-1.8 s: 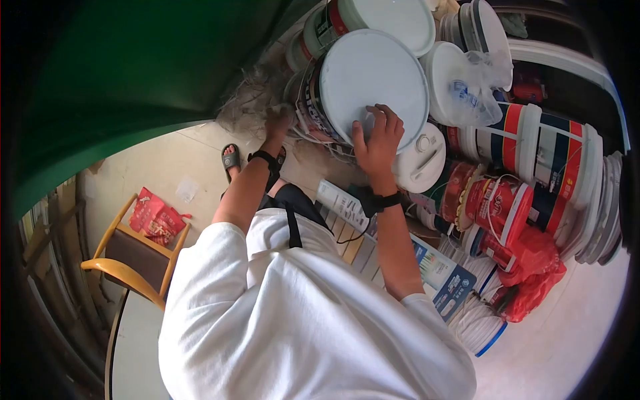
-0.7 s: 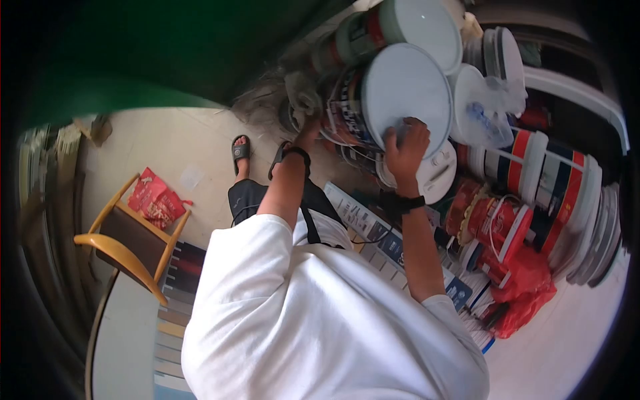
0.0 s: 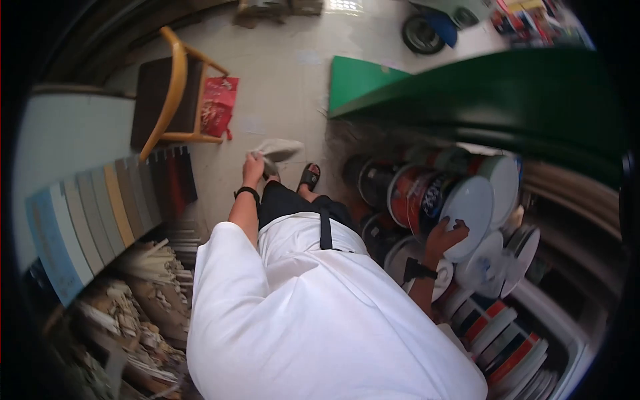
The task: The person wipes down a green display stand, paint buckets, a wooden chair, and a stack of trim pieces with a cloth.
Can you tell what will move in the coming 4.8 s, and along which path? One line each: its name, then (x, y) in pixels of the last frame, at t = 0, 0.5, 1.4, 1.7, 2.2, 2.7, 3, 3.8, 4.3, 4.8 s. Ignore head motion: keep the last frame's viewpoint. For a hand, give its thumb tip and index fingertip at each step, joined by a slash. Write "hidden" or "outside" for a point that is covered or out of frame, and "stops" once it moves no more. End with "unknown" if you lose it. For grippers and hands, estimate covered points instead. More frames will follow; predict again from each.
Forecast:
light grey cloth: (277, 151) (149, 158) (140, 140) (146, 137) (153, 115) (152, 129) (152, 131) (171, 48) (168, 58) (166, 84)
left hand: (264, 153)/(255, 155) (150, 161)/(146, 166) (145, 133)/(142, 138) (153, 115)/(150, 118) (170, 97)/(161, 89) (151, 145)/(145, 137) (150, 146)/(145, 142) (174, 60)/(167, 65) (177, 67)/(167, 69) (153, 115)/(149, 109)
right hand: (448, 217)/(458, 219) (247, 119)/(243, 90) (162, 117)/(147, 113) (157, 96)/(147, 97) (156, 92)/(161, 85) (167, 114)/(162, 106) (164, 112)/(160, 107) (187, 31)/(184, 25) (168, 47)/(171, 29) (167, 57)/(178, 50)

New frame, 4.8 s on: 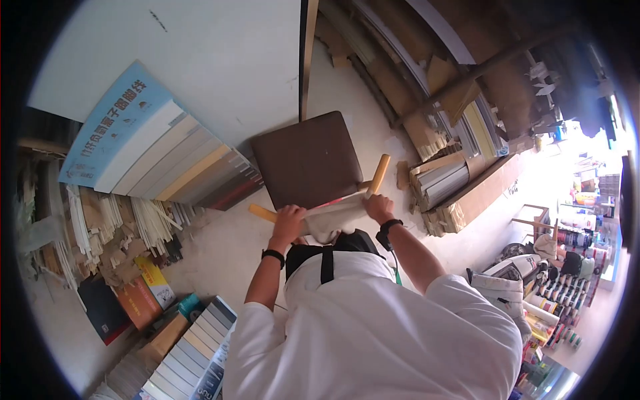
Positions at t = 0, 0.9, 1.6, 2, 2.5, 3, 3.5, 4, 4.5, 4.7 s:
light grey cloth: (334, 217) (299, 220) (298, 219) (317, 218) (298, 219) (274, 215) (299, 221) (287, 217) (342, 215) (364, 193)
left hand: (301, 219)/(305, 210) (291, 219)/(292, 206) (291, 227)/(282, 213) (297, 220)/(292, 214) (280, 224)/(281, 215) (259, 218)/(256, 204) (281, 231)/(283, 220) (269, 223)/(266, 208) (335, 229)/(330, 217) (358, 222)/(350, 210)
right hand: (361, 199)/(369, 202) (326, 224)/(335, 225) (321, 235)/(316, 221) (340, 228)/(342, 217) (335, 228)/(332, 220) (303, 234)/(299, 220) (318, 233)/(323, 221) (310, 234)/(311, 221) (370, 206)/(358, 201) (384, 185)/(374, 176)

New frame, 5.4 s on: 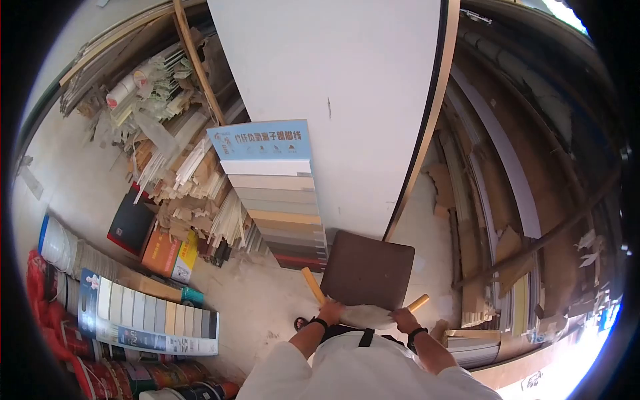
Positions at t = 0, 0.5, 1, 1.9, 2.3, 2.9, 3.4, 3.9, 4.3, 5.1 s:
light grey cloth: (365, 316) (360, 319) (281, 289) (208, 227) (173, 174) (180, 156) (181, 165) (190, 157) (183, 167) (188, 162)
left hand: (339, 321)/(343, 309) (338, 319)/(343, 307) (252, 301)/(253, 292) (193, 224)/(197, 224) (161, 175)/(158, 166) (183, 161)/(185, 156) (180, 163)/(184, 160) (187, 159)/(190, 151) (180, 168)/(182, 161) (186, 162)/(188, 155)
right hand: (398, 320)/(391, 316) (379, 324)/(378, 317) (308, 299)/(309, 292) (228, 236)/(229, 234) (196, 180)/(196, 183) (177, 155)/(183, 151) (182, 160)/(186, 155) (194, 152)/(196, 146) (186, 159)/(189, 154) (191, 154)/(195, 152)

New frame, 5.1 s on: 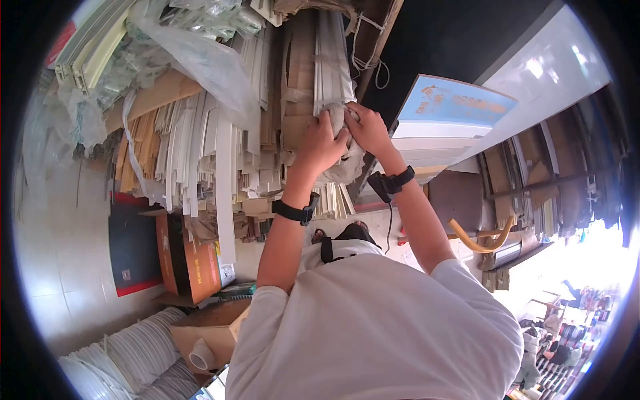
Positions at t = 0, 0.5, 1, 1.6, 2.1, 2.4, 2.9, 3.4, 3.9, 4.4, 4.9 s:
light grey cloth: (338, 130) (339, 161) (337, 216) (434, 253) (461, 251) (474, 239) (480, 241) (500, 244) (495, 244) (485, 244) (479, 243)
left hand: (344, 131)/(327, 115) (345, 166)/(333, 152) (322, 212)/(316, 198) (423, 250)/(420, 242) (462, 236)/(460, 228) (466, 226)/(467, 221) (472, 236)/(468, 231) (495, 250)/(490, 244) (490, 245)/(483, 243) (473, 243)/(471, 236) (467, 248)/(470, 233)
right hand: (345, 114)/(345, 107) (350, 148)/(350, 140) (363, 216)/(356, 201) (448, 268)/(448, 259) (464, 267)/(458, 272) (481, 255)/(475, 262) (490, 246)/(486, 251) (509, 242)/(506, 244) (499, 249)/(503, 246) (491, 259)/(494, 247) (487, 254)/(487, 246)

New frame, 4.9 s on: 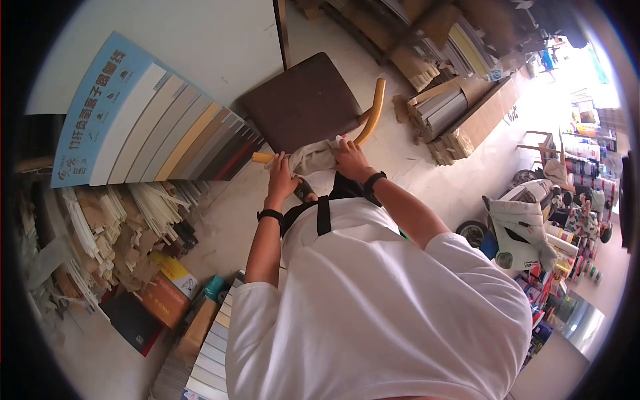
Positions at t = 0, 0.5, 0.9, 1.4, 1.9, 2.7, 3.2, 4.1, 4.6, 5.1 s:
light grey cloth: (314, 158) (326, 154) (365, 122) (351, 138) (360, 120) (349, 136) (329, 151) (353, 143) (363, 124) (358, 132)
left hand: (296, 176)/(287, 155) (301, 169)/(291, 152) (349, 152)/(339, 141) (335, 142)/(324, 141) (339, 146)/(333, 147) (316, 156)/(310, 159) (289, 173)/(285, 176) (341, 145)/(338, 143) (341, 151)/(339, 148) (350, 155)/(340, 145)
right hand: (337, 165)/(333, 153) (353, 155)/(346, 143) (383, 115)/(373, 106) (370, 119)/(367, 117) (386, 100)/(372, 94) (381, 118)/(368, 111) (367, 131)/(361, 131) (361, 137)/(351, 133) (382, 105)/(374, 100) (374, 117)/(370, 110)

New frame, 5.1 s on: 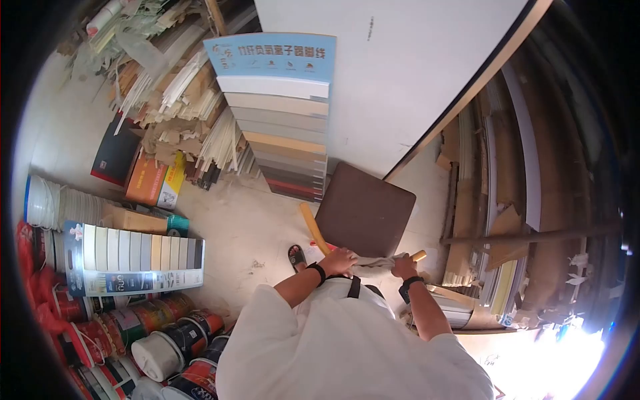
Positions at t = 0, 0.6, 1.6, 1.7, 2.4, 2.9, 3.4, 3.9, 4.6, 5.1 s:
light grey cloth: (373, 266) (323, 247) (249, 210) (239, 209) (181, 113) (173, 93) (174, 85) (161, 89) (162, 90) (139, 114)
left hand: (351, 273)/(353, 261) (306, 252)/(306, 247) (243, 218)/(244, 216) (232, 213)/(231, 210) (165, 118)/(164, 109) (164, 89)/(166, 79) (173, 83)/(175, 72) (160, 97)/(163, 88) (161, 94)/(164, 87) (133, 124)/(136, 117)
right hand: (393, 268)/(396, 262) (335, 264)/(339, 254) (263, 219)/(261, 207) (251, 216)/(248, 205) (200, 123)/(203, 116) (178, 111)/(184, 102) (181, 97)/(188, 92) (162, 95)/(163, 84) (162, 89)/(166, 79) (138, 122)/(138, 108)

